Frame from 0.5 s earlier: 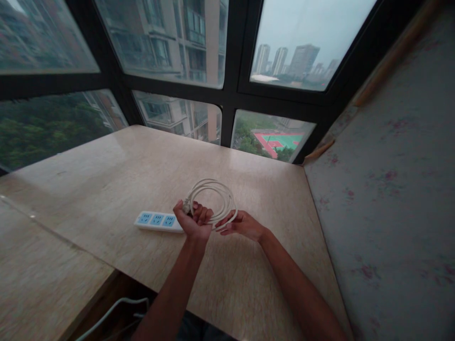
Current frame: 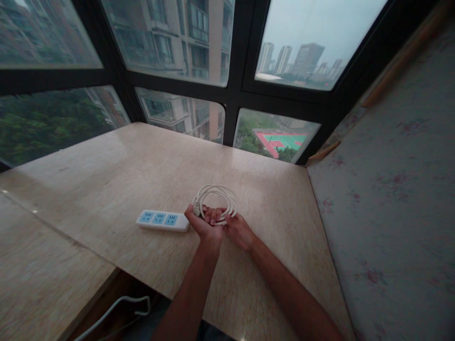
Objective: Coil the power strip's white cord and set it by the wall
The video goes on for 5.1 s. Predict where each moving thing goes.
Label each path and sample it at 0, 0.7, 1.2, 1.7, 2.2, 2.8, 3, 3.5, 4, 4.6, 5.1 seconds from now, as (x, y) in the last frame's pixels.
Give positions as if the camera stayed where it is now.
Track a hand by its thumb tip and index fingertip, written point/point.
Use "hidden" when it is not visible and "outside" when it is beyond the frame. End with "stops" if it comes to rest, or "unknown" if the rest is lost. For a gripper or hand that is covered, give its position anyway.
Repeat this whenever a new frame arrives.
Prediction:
white power strip with cord: (165, 221) (170, 222) (172, 222) (177, 228) (177, 227) (186, 228) (187, 229) (191, 226) (213, 216) (277, 218) (290, 208)
left hand: (192, 205)/(203, 212) (206, 208)/(210, 209) (214, 213)/(212, 217) (218, 211)/(216, 222) (206, 209)/(209, 221) (228, 217)/(230, 216) (230, 233)/(229, 229) (190, 226)/(182, 216) (222, 216)/(218, 208) (290, 222)/(284, 214) (301, 207)/(299, 207)
right hand: (226, 214)/(218, 214) (237, 205)/(232, 211) (241, 201)/(238, 213) (238, 200)/(233, 209) (231, 213)/(229, 204) (240, 206)/(237, 203) (238, 207)/(235, 202) (234, 215)/(230, 212) (249, 230)/(246, 227) (307, 251)/(305, 255) (318, 233)/(315, 229)

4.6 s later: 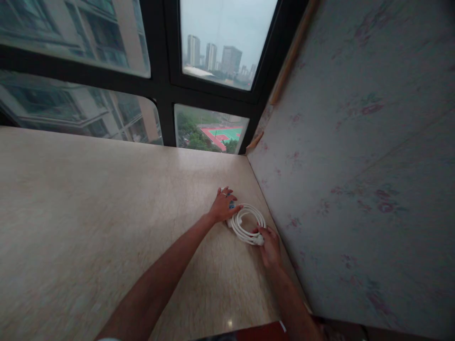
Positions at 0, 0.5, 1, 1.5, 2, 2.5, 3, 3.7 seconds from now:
white power strip with cord: (232, 207) (241, 195) (250, 214) stops
left hand: (242, 207)/(237, 201) (248, 191)/(247, 191) (263, 215)/(261, 215) (263, 217)/(259, 215) (253, 208)/(254, 203) (210, 234)/(213, 232) (165, 270)/(149, 293) (157, 270)/(142, 296)
right hand: (257, 225)/(257, 229) (262, 208)/(260, 205) (281, 238)/(278, 234) (280, 254)/(291, 244) (265, 262)/(273, 245) (227, 264)/(216, 265) (198, 268)/(213, 287) (204, 272)/(218, 288)

